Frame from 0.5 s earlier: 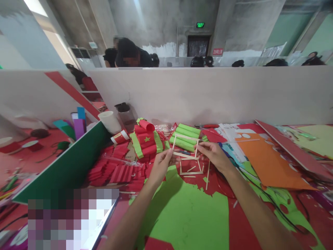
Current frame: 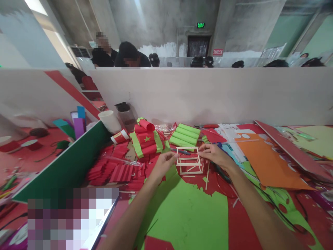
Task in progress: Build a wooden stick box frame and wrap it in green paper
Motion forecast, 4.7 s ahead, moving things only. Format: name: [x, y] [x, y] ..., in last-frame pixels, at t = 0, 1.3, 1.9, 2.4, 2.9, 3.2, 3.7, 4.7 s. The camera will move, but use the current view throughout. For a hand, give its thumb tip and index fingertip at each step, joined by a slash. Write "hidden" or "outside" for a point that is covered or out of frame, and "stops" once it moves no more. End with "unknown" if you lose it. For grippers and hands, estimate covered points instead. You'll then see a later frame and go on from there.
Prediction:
left hand: [180, 154]/[179, 160] [184, 159]/[182, 161] [183, 159]/[180, 160] [183, 160]/[178, 157] [184, 160]/[179, 157] [183, 159]/[179, 158] [183, 159]/[179, 158] [183, 159]/[182, 153]
right hand: [198, 153]/[199, 153] [200, 157]/[204, 156] stops

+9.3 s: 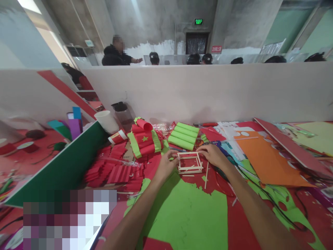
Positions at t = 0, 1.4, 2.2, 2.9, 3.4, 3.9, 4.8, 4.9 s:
right hand: [199, 151]/[196, 153] [199, 152]/[196, 153] [199, 152]/[196, 152] [199, 152]/[196, 152] [202, 151]/[198, 150] [205, 164]/[203, 166] [206, 166]/[204, 169] [206, 166]/[204, 169]

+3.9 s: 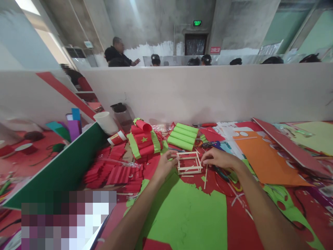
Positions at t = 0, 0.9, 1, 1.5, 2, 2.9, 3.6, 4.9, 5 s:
blue hot glue gun: [214, 144] [214, 144] [214, 144] [214, 144] [215, 144] [217, 136] [211, 138] [193, 146] [193, 146]
right hand: [204, 164]/[202, 166] [205, 167]/[203, 169] [205, 167]/[203, 169] [205, 160]/[204, 161] [216, 147]/[222, 146] [221, 141]/[222, 140] [211, 144]/[213, 149] [192, 150]/[199, 156] [192, 150]/[199, 156]

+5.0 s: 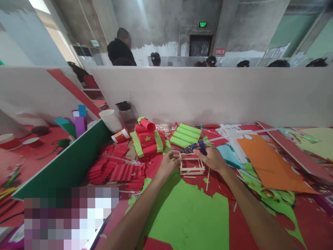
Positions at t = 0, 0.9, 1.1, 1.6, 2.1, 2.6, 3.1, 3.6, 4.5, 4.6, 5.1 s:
blue hot glue gun: [198, 147] [202, 145] [205, 145] [207, 146] [212, 144] [219, 141] [209, 143] stops
right hand: [195, 151]/[202, 157] [199, 150]/[205, 156] [202, 150]/[209, 156] [205, 150]/[209, 155] [208, 151]/[212, 155] [214, 150]/[215, 151] [204, 151]/[205, 151] [203, 151]/[204, 151] stops

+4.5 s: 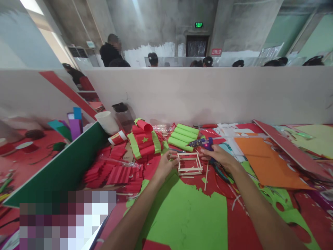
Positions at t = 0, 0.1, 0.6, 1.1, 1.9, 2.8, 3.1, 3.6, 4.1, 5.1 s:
blue hot glue gun: [204, 143] [205, 143] [205, 143] [207, 142] [218, 143] [217, 144] [218, 144] [210, 141] [206, 143] [206, 142]
right hand: [201, 151]/[201, 150] [200, 151]/[201, 150] [200, 151]/[201, 150] [202, 150]/[203, 151] [215, 149]/[217, 152] [213, 150]/[221, 155] [214, 149]/[222, 155] [204, 148]/[205, 151] [200, 151]/[201, 152] [201, 151]/[201, 151]

